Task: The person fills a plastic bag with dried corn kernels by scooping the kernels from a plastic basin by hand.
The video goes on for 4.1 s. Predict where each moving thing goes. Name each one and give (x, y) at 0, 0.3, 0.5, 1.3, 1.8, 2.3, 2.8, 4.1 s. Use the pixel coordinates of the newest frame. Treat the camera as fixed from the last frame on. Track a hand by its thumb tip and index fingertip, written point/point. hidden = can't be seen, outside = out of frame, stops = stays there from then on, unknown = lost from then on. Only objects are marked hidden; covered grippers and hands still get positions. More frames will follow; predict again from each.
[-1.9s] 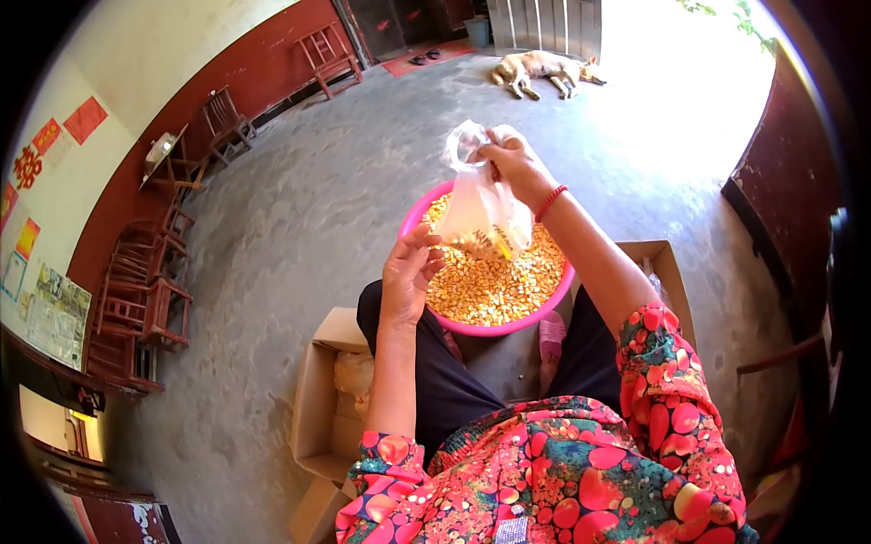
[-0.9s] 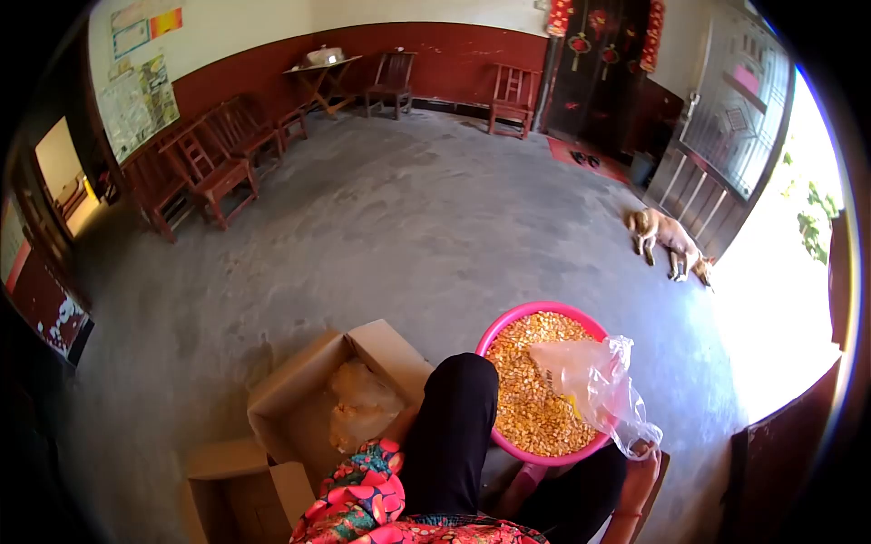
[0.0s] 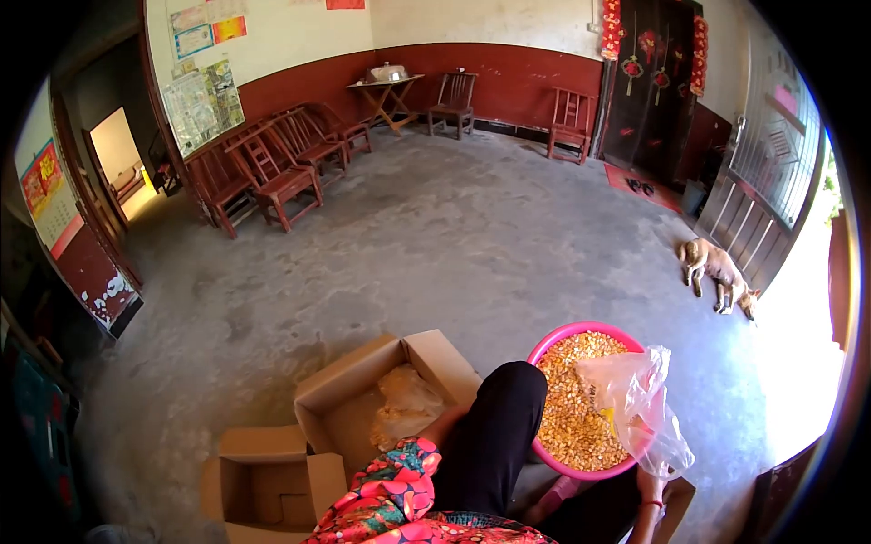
translucent plastic bag with yellow print: (631, 400) (632, 400) (629, 400) (629, 401) (628, 402) (628, 401) (645, 426) (625, 406)
left hand: (476, 430)/(480, 430) (471, 432)/(474, 432) (469, 431)/(472, 430) (472, 432)/(474, 431) (474, 430)/(476, 428) (484, 391)/(486, 388) (670, 388)/(693, 364) (615, 384)/(622, 374)
right hand: (643, 458)/(647, 451) (642, 461)/(645, 455) (641, 462)/(644, 455) (640, 460)/(647, 450) (642, 459)/(647, 450) (642, 460)/(647, 453) (677, 458)/(677, 451) (656, 415)/(651, 407)

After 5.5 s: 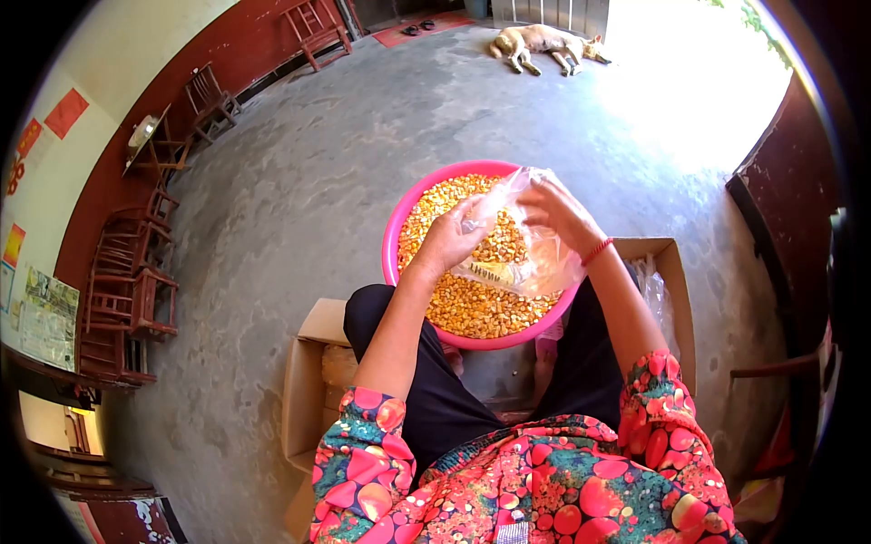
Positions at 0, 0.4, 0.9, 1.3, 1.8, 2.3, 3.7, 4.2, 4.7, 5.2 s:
translucent plastic bag with yellow print: (517, 242) (527, 217) (526, 225) (529, 226) (525, 225) (508, 227) (522, 226) (520, 226) stops
left hand: (482, 224)/(480, 200) (464, 187)/(476, 202) (472, 197)/(477, 212) (478, 200)/(479, 215) (467, 200)/(471, 207) (469, 203)/(467, 207) (463, 202)/(465, 207) (460, 198)/(461, 207) (453, 196)/(453, 205) (453, 195)/(452, 202)
right hand: (534, 184)/(522, 184) (480, 287)/(475, 292) (453, 286)/(443, 274) (467, 281)/(460, 268) (461, 288)/(462, 306) (507, 188)/(497, 194) (460, 285)/(461, 282) (453, 277)/(457, 295) (491, 179)/(477, 185) (441, 297)/(434, 292)

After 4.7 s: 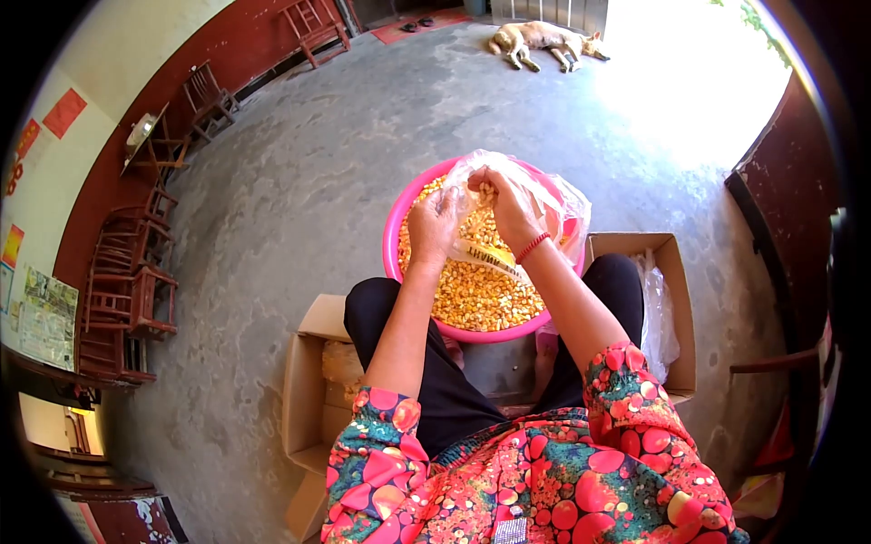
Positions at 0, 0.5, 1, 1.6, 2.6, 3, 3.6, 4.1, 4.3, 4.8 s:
right hand: (491, 172)/(477, 178) (442, 289)/(435, 285) (453, 294)/(456, 287) (450, 280)/(451, 294) (458, 292)/(449, 287) (467, 298)/(465, 294) (465, 295)/(474, 291) (472, 250)/(469, 264) (459, 263)/(461, 276) (509, 182)/(500, 187)

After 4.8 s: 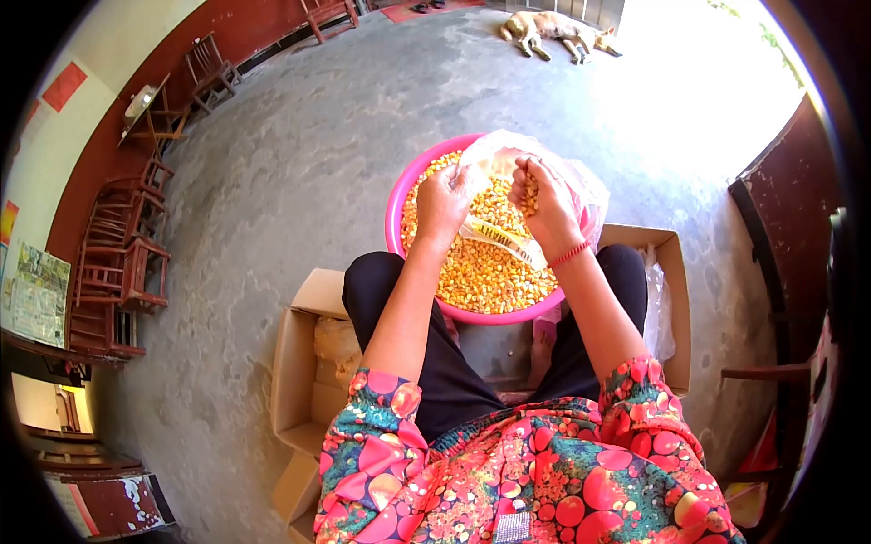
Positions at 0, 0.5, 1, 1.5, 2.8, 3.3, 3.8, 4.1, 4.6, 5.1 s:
translucent plastic bag with yellow print: (514, 201) (533, 192) (530, 199) (532, 199) (535, 195) (533, 201) (537, 201) (539, 199) (517, 210) (535, 193)
right hand: (525, 161)/(515, 165) (473, 246)/(462, 254) (474, 276)/(473, 270) (470, 258)/(473, 258) (478, 260)/(469, 261) (480, 274)/(480, 270) (472, 265)/(477, 268) (475, 230)/(470, 241) (511, 158)/(507, 172) (469, 242)/(467, 256)

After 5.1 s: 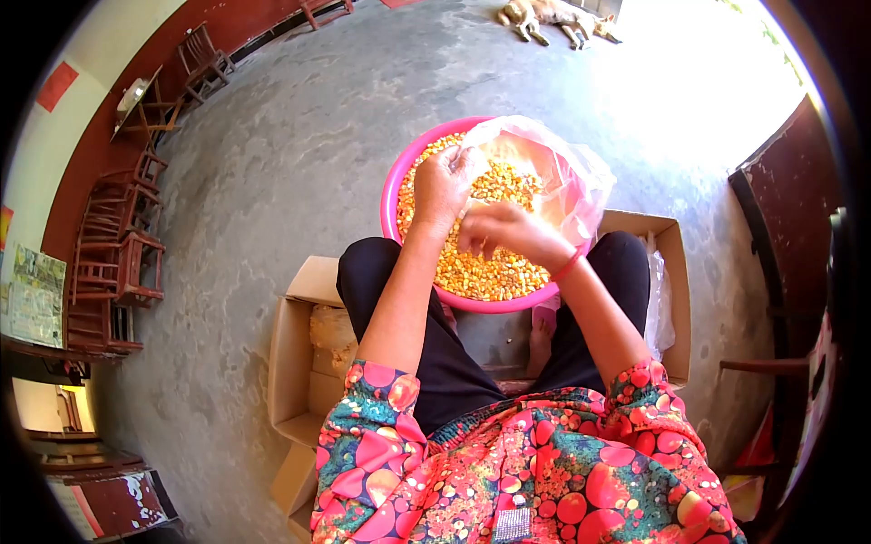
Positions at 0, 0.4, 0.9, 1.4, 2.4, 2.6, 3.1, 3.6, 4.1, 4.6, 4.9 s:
translucent plastic bag with yellow print: (536, 177) (535, 186) (535, 185) (536, 184) (537, 185) (535, 186) (534, 185) (538, 184) (526, 192) (528, 184) (523, 175)
right hand: (469, 227)/(467, 242) (451, 253)/(448, 241) (466, 248)/(471, 250) (465, 230)/(469, 250) (460, 259)/(451, 252) (467, 259)/(463, 250) (469, 241)/(473, 236) (468, 223)/(468, 239) (516, 150)/(508, 162) (591, 177)/(594, 149) (587, 146)/(574, 131)

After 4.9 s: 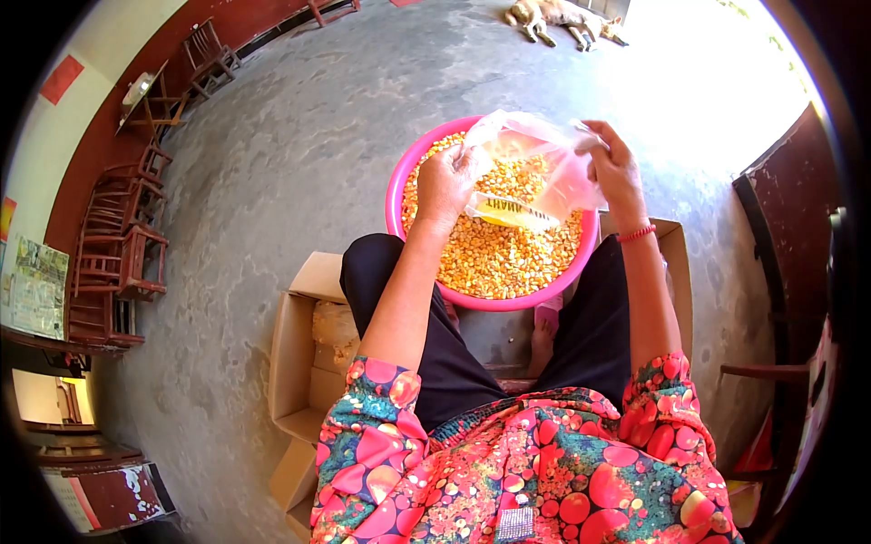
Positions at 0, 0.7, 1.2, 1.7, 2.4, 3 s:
translucent plastic bag with yellow print: (528, 174) (516, 190) (520, 185) (506, 189) (489, 177) (515, 166)
left hand: (474, 152)/(472, 150) (485, 144)/(484, 136) (455, 156)/(438, 111) (531, 196)/(525, 158) (503, 150)/(498, 140) (522, 184)/(518, 154)
right hand: (592, 146)/(580, 131) (530, 174)/(529, 130) (526, 153)/(523, 137) (496, 144)/(485, 124) (525, 202)/(531, 146) (507, 185)/(501, 173)

